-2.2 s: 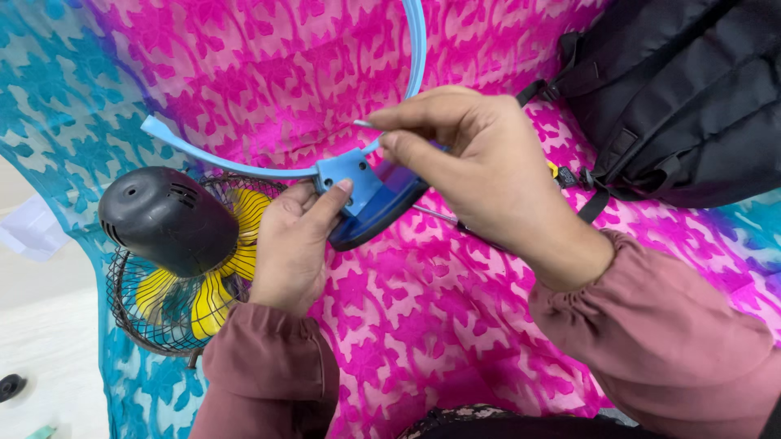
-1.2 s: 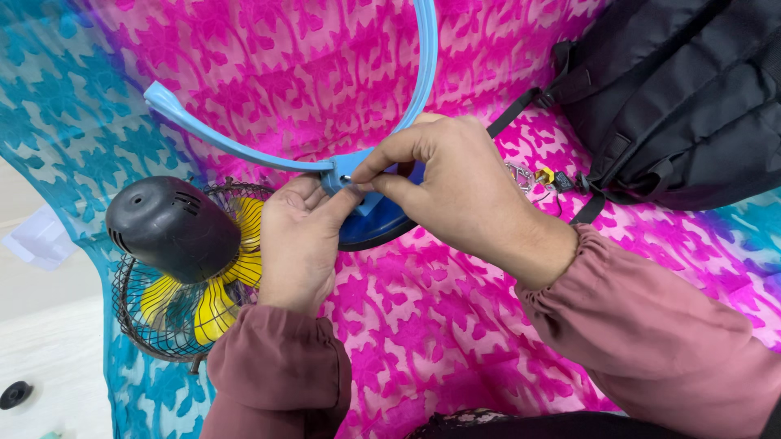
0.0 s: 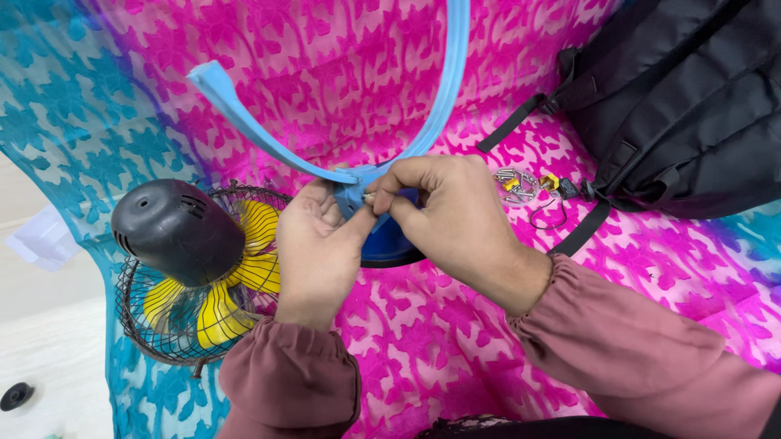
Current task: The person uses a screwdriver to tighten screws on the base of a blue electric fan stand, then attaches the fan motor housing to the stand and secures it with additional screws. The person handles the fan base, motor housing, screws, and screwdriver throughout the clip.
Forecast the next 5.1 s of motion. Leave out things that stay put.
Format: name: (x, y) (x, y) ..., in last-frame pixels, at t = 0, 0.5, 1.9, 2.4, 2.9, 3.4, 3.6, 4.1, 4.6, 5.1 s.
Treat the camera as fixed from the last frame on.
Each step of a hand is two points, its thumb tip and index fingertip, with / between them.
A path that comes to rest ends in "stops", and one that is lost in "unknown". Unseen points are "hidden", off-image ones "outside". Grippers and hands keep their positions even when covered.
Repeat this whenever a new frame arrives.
blue fan stand: (358, 185) (367, 188) (395, 167) (407, 164) (410, 168) (409, 169) (403, 176) (413, 181) (387, 200) (364, 197)
small silver screw: (367, 198) hidden hidden hidden hidden hidden hidden hidden hidden (363, 179)
left hand: (374, 205)/(362, 171) (385, 208)/(377, 170) (427, 192)/(377, 170) (429, 190)/(327, 113) (302, 149)/(304, 157) (334, 155)/(310, 162) (344, 169)/(306, 168) (448, 245)/(381, 186) (400, 242)/(360, 188) (374, 230)/(374, 201)
right hand: (390, 197)/(383, 198) (378, 200)/(393, 175) (384, 183)/(406, 136) (393, 190)/(419, 131) (440, 162)/(445, 120) (443, 157)/(466, 123) (426, 170)/(467, 135) (412, 187)/(462, 151) (396, 189)/(401, 178) (451, 165)/(420, 204)

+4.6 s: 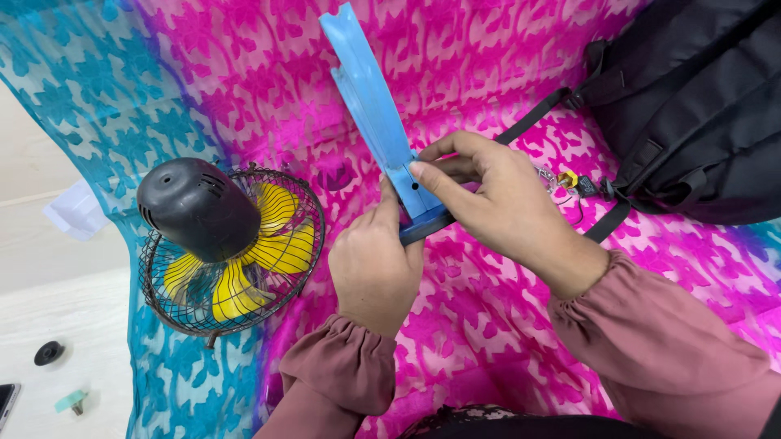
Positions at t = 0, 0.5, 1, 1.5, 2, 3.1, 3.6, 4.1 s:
blue fan stand: (411, 185) (387, 182) (394, 188) (369, 212) (368, 209) (362, 210) (373, 212) (378, 212)
black-handled screwdriver: (497, 224) (497, 224) (492, 225) (489, 225) (489, 217) (464, 177) (489, 193) (476, 203)
small silver screw: hidden (388, 164) (382, 184) (365, 207) (367, 205) (359, 205) (376, 207) (380, 206)
left hand: (421, 228)/(385, 172) (395, 214)/(397, 187) (403, 197)/(404, 186) (378, 215)/(367, 228) (381, 210)/(356, 230) (373, 207)/(357, 217) (386, 215)/(370, 212) (393, 220)/(375, 213)
right hand: (421, 174)/(426, 164) (477, 154)/(442, 192) (463, 170)/(471, 162) (500, 250)/(519, 227) (504, 234)/(512, 215) (496, 185)/(488, 194) (487, 208)/(473, 223) (438, 224)/(439, 224)

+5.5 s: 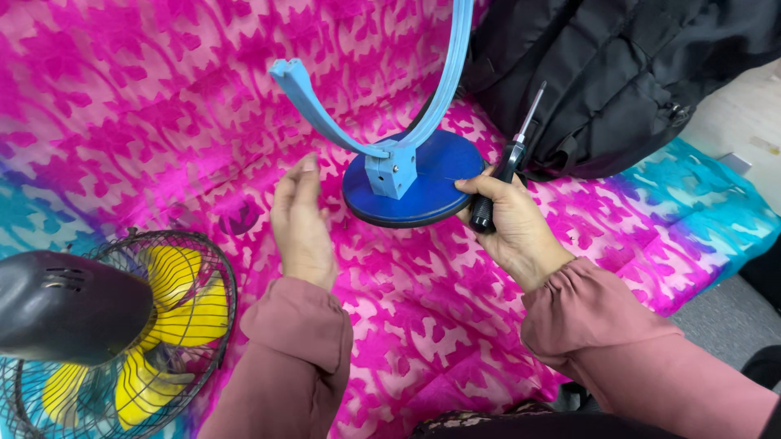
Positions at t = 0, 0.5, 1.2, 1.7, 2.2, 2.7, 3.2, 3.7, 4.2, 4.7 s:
blue fan stand: (390, 168) (284, 227) (253, 266) (261, 271) (268, 267) (268, 269) (270, 271) (270, 271) (273, 273) (262, 264)
black-handled screwdriver: (510, 159) (399, 191) (390, 197) (355, 189) (344, 190) (343, 192) (348, 196) (347, 194) (411, 152) (388, 214)
small silver screw: (395, 168) (280, 227) (257, 265) (266, 265) (272, 261) (272, 264) (273, 267) (273, 266) (275, 268) (263, 259)
left hand: (307, 167)/(311, 163) (294, 235)/(274, 231) (266, 274)/(238, 271) (275, 276)/(256, 275) (283, 273)/(271, 280) (284, 274)/(273, 280) (282, 276)/(268, 276) (282, 277)/(270, 281) (285, 280)/(274, 282) (272, 270)/(254, 268)
right hand: (461, 181)/(488, 180) (371, 219)/(377, 218) (373, 221)/(366, 216) (343, 219)/(353, 213) (336, 226)/(354, 216) (338, 227)/(351, 220) (346, 227)/(354, 221) (346, 226)/(354, 221) (402, 177)/(410, 178) (385, 231)/(382, 239)

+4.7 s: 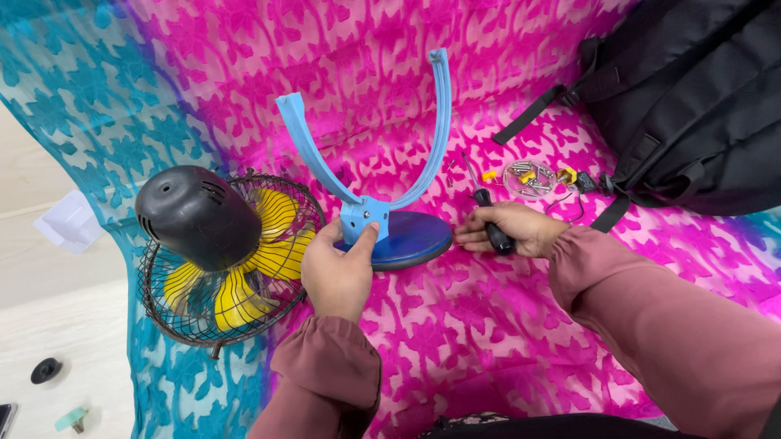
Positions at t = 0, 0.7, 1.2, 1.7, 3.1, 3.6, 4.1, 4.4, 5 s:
blue fan stand: (365, 218) (378, 213) (375, 201) (370, 202) stops
black-handled screwdriver: (483, 201) (502, 163) (477, 197) (473, 208) (464, 209) (464, 210) (464, 212) (463, 216) (456, 201)
small silver screw: (366, 213) (381, 207) (375, 194) (369, 193) (374, 199) (374, 201) stops
left hand: (373, 225)/(355, 220) (389, 218)/(370, 222) (382, 208)/(349, 194) (378, 206)/(351, 191) (383, 212)/(358, 200) (383, 216)/(357, 202) (381, 215)/(359, 203) (382, 216)/(357, 203) (376, 213)/(356, 198)
right hand: (476, 217)/(470, 224) (491, 171)/(491, 178) (503, 222)/(485, 192) (495, 227)/(483, 200) (483, 221)/(472, 200) (484, 224)/(473, 203) (483, 226)/(475, 206) (480, 221)/(467, 212) (478, 224)/(458, 197)

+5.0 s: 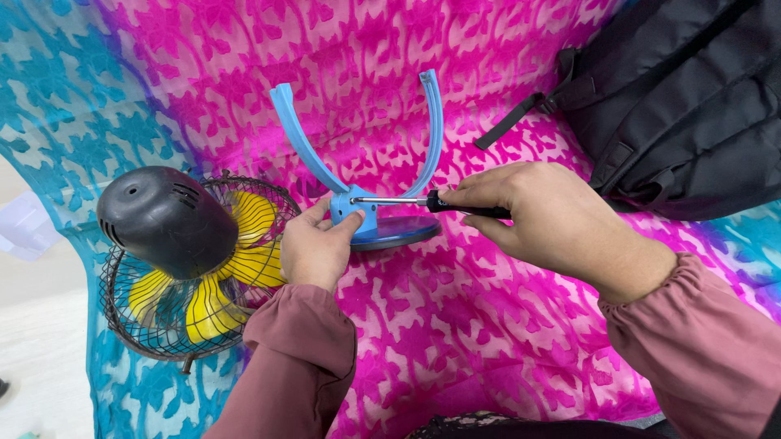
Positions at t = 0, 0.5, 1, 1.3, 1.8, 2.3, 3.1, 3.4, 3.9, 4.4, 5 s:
black-handled screwdriver: (442, 201) (443, 213) (441, 213) (443, 213) (444, 208) (441, 209) (434, 188) (428, 186) (431, 176) (433, 177) (426, 180)
right hand: (464, 224)/(444, 197) (461, 228)/(444, 208) (461, 229)/(445, 211) (461, 213)/(450, 211) (453, 231)/(437, 192) (478, 233)/(447, 193) (479, 174)/(469, 171) (479, 181)/(475, 150) (479, 163)/(479, 119) (484, 143)/(476, 139) (467, 184)/(465, 137)

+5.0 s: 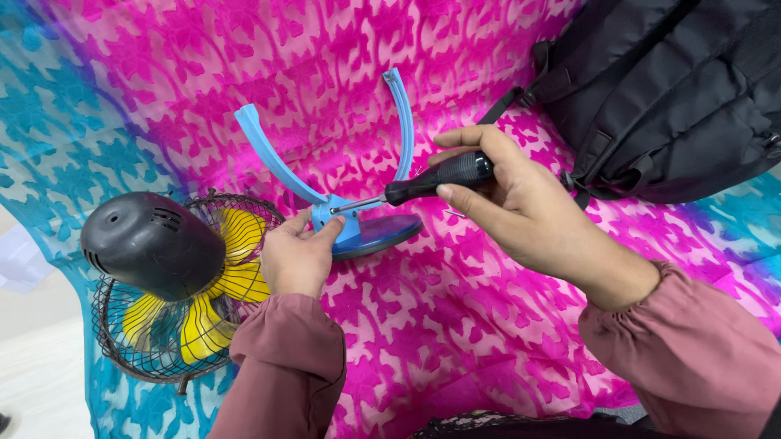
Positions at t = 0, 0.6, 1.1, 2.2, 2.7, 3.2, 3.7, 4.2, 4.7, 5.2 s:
blue fan stand: (336, 216) (340, 217) (339, 217) (341, 216) (348, 220) (362, 219) stops
black-handled screwdriver: (404, 190) (418, 186) (421, 196) (413, 185) (422, 177) (439, 168) (442, 174) (450, 188) (468, 177) (453, 186)
small silver screw: (332, 210) (342, 211) (340, 211) (342, 210) (349, 214) (370, 218) (372, 220) (361, 214) (371, 212) (372, 210)
left hand: (342, 222)/(318, 214) (350, 222)/(330, 244) (347, 221)/(329, 223) (349, 219)/(325, 218) (355, 221)/(341, 222) (376, 219)/(358, 205) (378, 228)/(361, 226) (370, 221)/(349, 226) (378, 220)/(354, 225) (377, 219)/(354, 227)
right hand: (444, 192)/(439, 146) (463, 164)/(459, 147) (467, 175)/(475, 178) (467, 164)/(460, 121) (484, 146)/(505, 86) (510, 122)/(516, 64) (523, 131)/(524, 77) (517, 164)/(516, 135) (536, 151)/(549, 139) (511, 164)/(530, 147)

